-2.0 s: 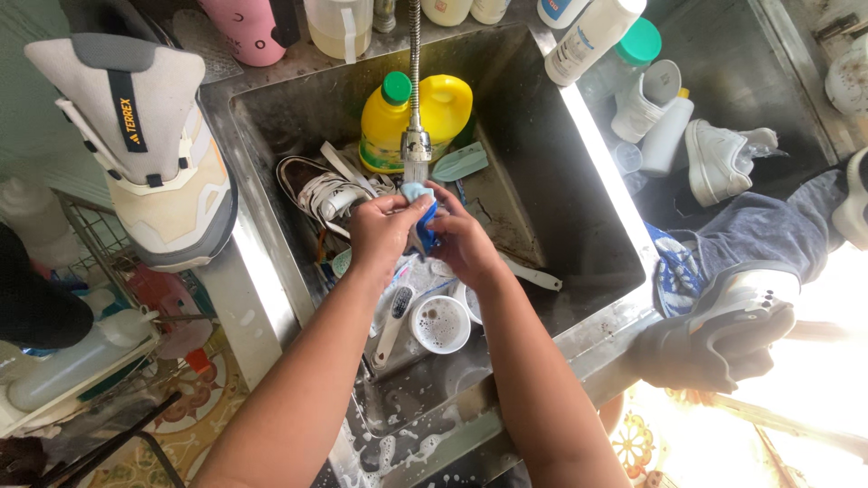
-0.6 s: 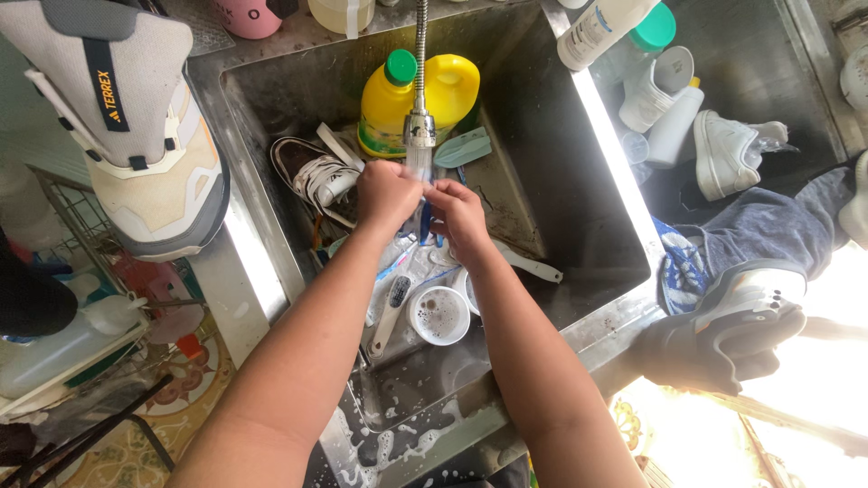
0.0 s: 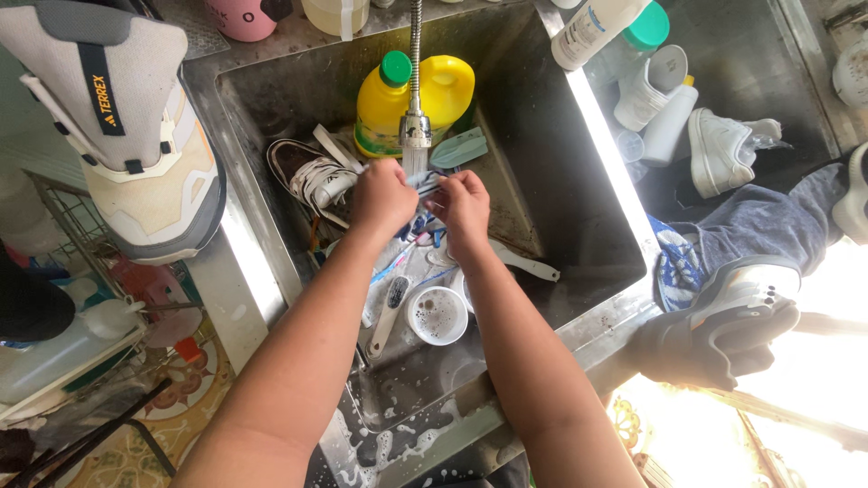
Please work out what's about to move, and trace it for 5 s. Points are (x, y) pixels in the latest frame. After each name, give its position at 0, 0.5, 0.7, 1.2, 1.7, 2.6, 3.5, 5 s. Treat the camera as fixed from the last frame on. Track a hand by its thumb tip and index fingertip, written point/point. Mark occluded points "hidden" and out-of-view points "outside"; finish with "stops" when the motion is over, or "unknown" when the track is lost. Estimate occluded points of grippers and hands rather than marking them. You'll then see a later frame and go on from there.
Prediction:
white and blue work glove: (422, 201) (418, 203) (424, 191) (420, 182) (418, 182) (418, 183) (471, 165) (402, 193)
left hand: (402, 188)/(403, 186) (406, 195)/(400, 191) (421, 192)/(420, 186) (408, 184)/(412, 165) (407, 181)/(413, 164) (411, 181)/(420, 169) (469, 198)/(467, 176) (386, 167)/(406, 178)
right hand: (445, 180)/(448, 184) (429, 189)/(422, 184) (427, 189)/(425, 182) (432, 196)/(432, 164) (423, 192)/(424, 163) (426, 188)/(423, 161) (497, 181)/(490, 150) (406, 190)/(413, 178)

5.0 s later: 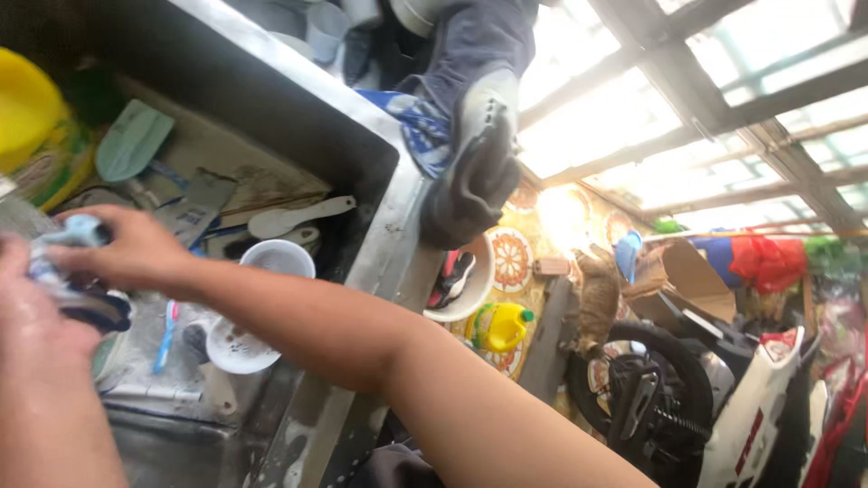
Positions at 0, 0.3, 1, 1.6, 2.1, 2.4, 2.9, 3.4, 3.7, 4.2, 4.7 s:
white and blue work glove: (75, 251) (46, 236) outside outside outside outside outside outside outside hidden hidden
white and blue work glove: hidden hidden hidden hidden hidden hidden hidden (157, 190) (137, 211) (126, 196) (148, 193)
left hand: (18, 239)/(69, 229) (28, 231)/(71, 227) (56, 209)/(103, 207) (78, 237)/(91, 240) (41, 217)/(64, 252) (15, 237)/(27, 252) outside outside outside outside outside
right hand: (57, 252)/(68, 225) (75, 217)/(94, 251) (113, 133)/(117, 154) (104, 125)/(105, 84) (122, 247)/(112, 211) (152, 183)/(144, 176) (178, 219)/(190, 202) (149, 160)/(141, 163) (153, 192)/(103, 165) (136, 241)/(109, 185) (157, 226)/(160, 189)

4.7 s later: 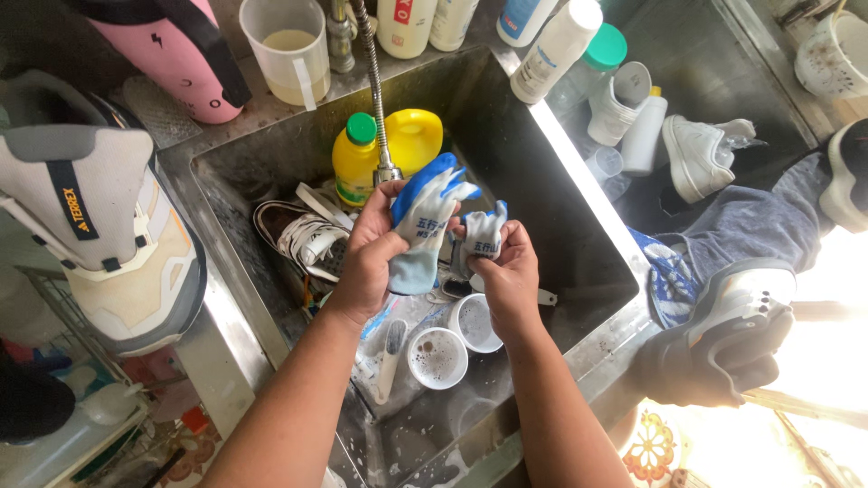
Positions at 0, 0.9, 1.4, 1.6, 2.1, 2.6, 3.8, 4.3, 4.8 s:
white and blue work glove: (425, 224) (431, 445) outside outside hidden hidden hidden hidden hidden
white and blue work glove: (481, 236) (57, 433) (100, 381) (153, 319) (301, 331) (304, 441) (315, 477) outside outside
orange scrub brush: (456, 286) (456, 286) (456, 286) (456, 286) (456, 286) (456, 286) (456, 286) (456, 286) (411, 311)
left hand: (402, 243)/(414, 185) (408, 317)/(395, 291) (351, 377)/(353, 338) (148, 393)/(129, 385) (303, 373)/(304, 368) (296, 452)/(293, 474) outside outside outside
right hand: (469, 257)/(492, 238) (111, 437)/(86, 407) (119, 391)/(110, 352) (144, 327)/(161, 286) (311, 340)/(320, 302) (394, 306)/(391, 305) (388, 14)/(358, 13) (386, 366)/(378, 357) (376, 359)/(380, 354)

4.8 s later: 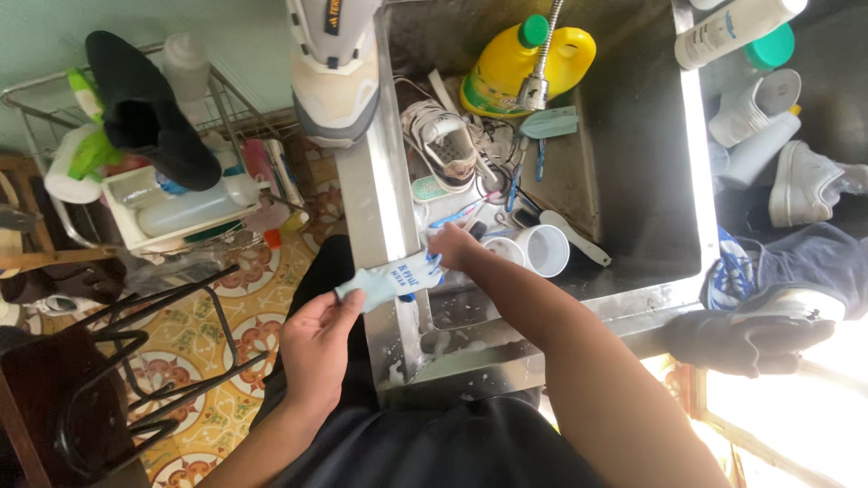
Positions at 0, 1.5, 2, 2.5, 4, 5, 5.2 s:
white and blue work glove: (395, 279) (406, 345) (448, 383) (457, 396) (456, 420) (454, 427) (460, 422)
orange scrub brush: (475, 232) (517, 251) (470, 353) (527, 346) (474, 418) (482, 416) (513, 389)
left hand: (351, 297)/(358, 298) (404, 379)/(412, 333) (457, 411)/(473, 358) (458, 451)/(479, 367) (450, 484)/(477, 392) outside/(478, 389) outside/(476, 380)
right hand: (435, 256)/(438, 254) (539, 283)/(545, 259) (476, 377)/(492, 333) (510, 371)/(529, 342) (488, 412)/(498, 385) (490, 419)/(500, 400) (496, 414)/(503, 397)

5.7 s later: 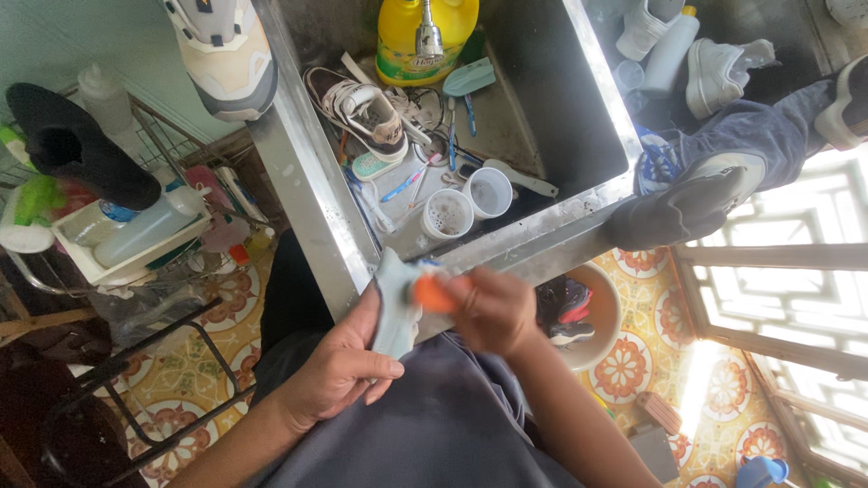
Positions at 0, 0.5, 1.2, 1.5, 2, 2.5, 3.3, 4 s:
white and blue work glove: (397, 304) (406, 291) (400, 309) (389, 300) (364, 280) (367, 284) (400, 305) (419, 290)
orange scrub brush: (433, 293) (405, 337) (433, 272) (446, 222) (446, 222) (468, 208) (433, 266) (415, 329)
left hand: (395, 368)/(404, 270) (398, 366)/(408, 270) (390, 364)/(413, 277) (376, 349)/(395, 269) (348, 304)/(338, 306) (352, 284)/(346, 273) (394, 334)/(416, 261) (395, 353)/(426, 269)
right hand: (442, 306)/(427, 279) (438, 315)/(422, 288) (435, 301)/(417, 273) (456, 239)/(438, 213) (450, 230)/(450, 223) (476, 236)/(473, 185) (430, 299)/(425, 264) (436, 314)/(433, 285)

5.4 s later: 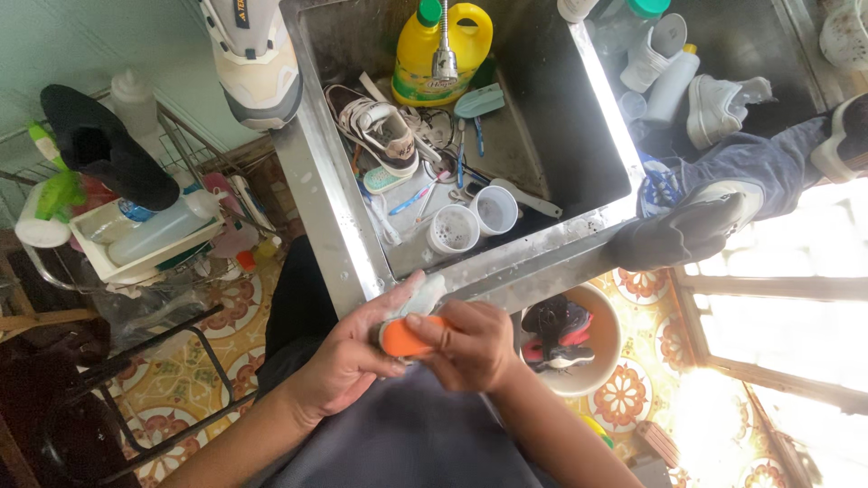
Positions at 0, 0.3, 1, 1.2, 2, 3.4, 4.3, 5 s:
white and blue work glove: (423, 298) (422, 298) (398, 311) (385, 292) (423, 271) (387, 293) (410, 301) (405, 314)
orange scrub brush: (411, 336) (419, 332) (460, 268) (481, 251) (475, 256) (440, 232) (419, 291) (416, 308)
left hand: (392, 367)/(425, 280) (390, 369)/(426, 279) (383, 362)/(418, 270) (366, 343)/(395, 249) (385, 304)/(381, 274) (371, 310)/(380, 285) (409, 334)/(406, 270) (409, 357)/(413, 283)
right hand: (437, 320)/(430, 291) (445, 318)/(437, 289) (461, 286)/(465, 254) (470, 267)/(464, 240) (459, 281)/(451, 279) (448, 237)/(449, 232) (428, 311)/(421, 274) (437, 317)/(426, 283)

